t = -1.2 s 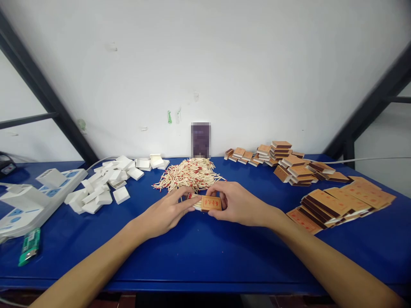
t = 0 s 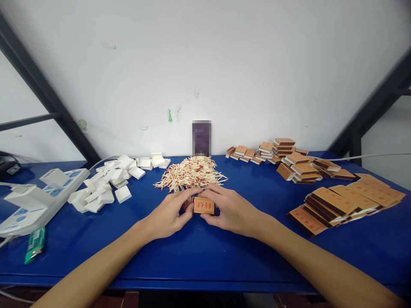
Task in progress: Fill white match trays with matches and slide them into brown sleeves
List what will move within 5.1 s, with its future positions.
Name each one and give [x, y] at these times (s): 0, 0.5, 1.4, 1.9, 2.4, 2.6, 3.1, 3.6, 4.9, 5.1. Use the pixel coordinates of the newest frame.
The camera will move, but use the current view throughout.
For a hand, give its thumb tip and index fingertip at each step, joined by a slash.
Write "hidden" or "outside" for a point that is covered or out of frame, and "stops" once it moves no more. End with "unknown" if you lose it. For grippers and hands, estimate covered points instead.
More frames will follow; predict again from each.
brown matchbox sleeve: [204, 205] [203, 209] [307, 214] [307, 216] stops
brown matchbox sleeve: hidden hidden hidden hidden [243, 153] [244, 152] [242, 193] hidden [247, 194] [247, 194]
white match tray: hidden hidden hidden hidden hidden hidden hidden [199, 230] [205, 245] [205, 245]
left hand: [192, 207]/[203, 190] [190, 210]/[204, 192] [194, 212]/[200, 215] [128, 155]/[127, 164] [154, 168]/[154, 160] [155, 164]/[155, 165] [159, 165]/[158, 164] [197, 245]/[198, 232] [196, 204]/[201, 206] [195, 207]/[198, 207]
right hand: [207, 214]/[201, 205] [205, 215]/[199, 205] [305, 222]/[309, 219] [246, 189]/[250, 192] [242, 157]/[240, 152] [241, 152]/[244, 152] [257, 199]/[249, 197] [222, 188]/[222, 188] [209, 208]/[208, 212] [212, 210]/[211, 214]

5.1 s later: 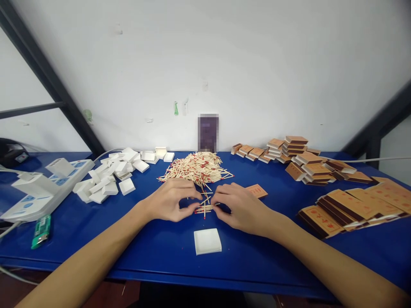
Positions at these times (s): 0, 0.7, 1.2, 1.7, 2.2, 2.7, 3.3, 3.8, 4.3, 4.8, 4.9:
left hand: [199, 202]/[202, 202] [197, 199]/[200, 202] [196, 193]/[202, 194] [195, 193]/[207, 190] [202, 206]/[221, 188] [195, 207]/[195, 207] [195, 207]/[187, 210] [198, 210]/[187, 210] [198, 207]/[187, 210] [198, 201]/[190, 208] [196, 202]/[191, 206]
right hand: [216, 206]/[215, 210] [220, 214]/[220, 211] [219, 208]/[220, 212] [213, 216]/[216, 220] [215, 192]/[215, 195] [216, 222]/[218, 221] [213, 215]/[213, 217] [214, 217]/[215, 220] [214, 215]/[211, 220] [215, 209]/[211, 211] [218, 204]/[215, 206]

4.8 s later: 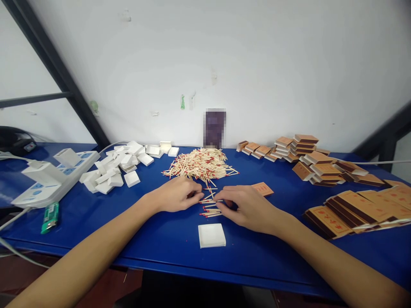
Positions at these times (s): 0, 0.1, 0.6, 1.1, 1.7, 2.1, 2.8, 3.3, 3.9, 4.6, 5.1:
bunch of red-tipped matches: [211, 209] [211, 209] [210, 208] [210, 207] [210, 207] [210, 207] [210, 207] [211, 207] [211, 207] [209, 203] [207, 201]
left hand: [202, 196]/[194, 202] [200, 196]/[196, 200] [194, 202]/[198, 202] [196, 201]/[199, 204] [193, 201]/[199, 203] [193, 201]/[199, 204] [191, 201]/[212, 201] [190, 200]/[210, 202] [190, 197]/[209, 202] [210, 211]/[208, 203] [202, 204]/[204, 204]
right hand: [220, 204]/[215, 206] [222, 199]/[219, 201] [223, 200]/[223, 204] [219, 198]/[219, 202] [217, 196]/[214, 200] [221, 197]/[213, 200] [222, 197]/[213, 199] [223, 196]/[213, 194] [222, 196]/[212, 195] [211, 205]/[213, 205] [212, 203]/[209, 205]

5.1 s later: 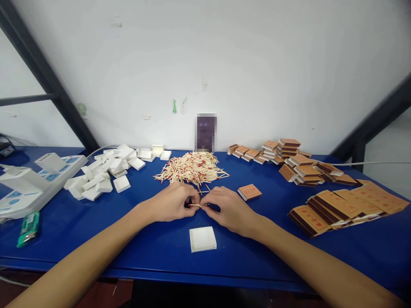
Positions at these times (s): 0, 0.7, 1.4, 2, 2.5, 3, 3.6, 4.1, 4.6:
white match tray: [203, 240] [203, 240] [203, 240] [195, 232] [198, 228] stops
bunch of red-tipped matches: [198, 205] [200, 206] [198, 238] [195, 232] [198, 230] stops
left hand: [194, 208]/[196, 208] [195, 212]/[197, 210] [197, 211]/[197, 210] [196, 203]/[193, 205] [199, 204]/[195, 208] [194, 227]/[196, 228] [203, 212]/[202, 216] [188, 217]/[179, 220] [195, 221]/[186, 224]
right hand: [204, 207]/[201, 209] [207, 209]/[202, 209] [212, 239]/[211, 247] [200, 239]/[207, 245] [219, 204]/[218, 213] [209, 231]/[209, 228] [210, 222]/[216, 224] [211, 223]/[214, 224] [206, 223]/[211, 224]

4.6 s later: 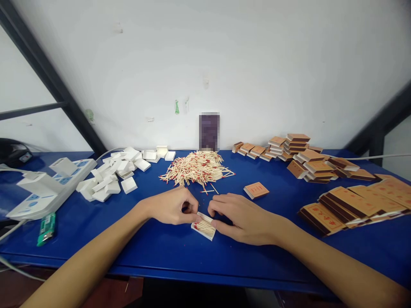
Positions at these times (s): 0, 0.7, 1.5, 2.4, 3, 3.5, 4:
white match tray: [204, 226] [208, 230] [208, 238] stops
bunch of red-tipped matches: [204, 227] [208, 231] [208, 238] stops
small bunch of red-tipped matches: hidden hidden [208, 198] [209, 205] stops
left hand: [201, 220]/[192, 223] [195, 189]/[191, 196] [196, 203]/[195, 205] [194, 210]/[211, 206] [193, 203]/[197, 204] [197, 193]/[203, 191] [199, 192]/[198, 194]
right hand: [212, 222]/[217, 223] [221, 238]/[211, 229] [214, 199]/[210, 199] [217, 206]/[212, 198] [216, 205]/[214, 208] [213, 205]/[210, 206] [211, 206]/[208, 209]

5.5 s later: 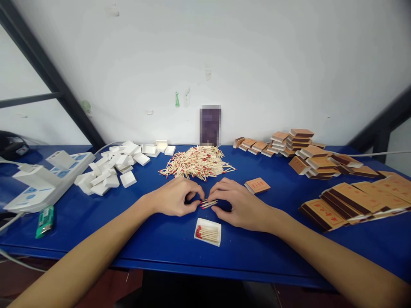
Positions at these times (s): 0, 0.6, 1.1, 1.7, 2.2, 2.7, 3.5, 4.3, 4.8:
red-tipped match: hidden hidden hidden [225, 176] [215, 190] [221, 198] [222, 190] [217, 180] [213, 183]
left hand: [194, 203]/[203, 204] [185, 176]/[194, 178] [182, 170]/[188, 170] [189, 177]/[195, 178] [200, 192]/[207, 191] [204, 196]/[208, 197] [202, 196]/[206, 194] [204, 190]/[209, 186] [202, 192]/[205, 192]
right hand: [215, 207]/[208, 206] [210, 205]/[205, 207] [220, 189]/[215, 189] [231, 176]/[230, 179] [225, 191]/[223, 195] [222, 195]/[215, 199] [226, 187]/[222, 193] [219, 183]/[221, 187] [217, 189]/[212, 185]

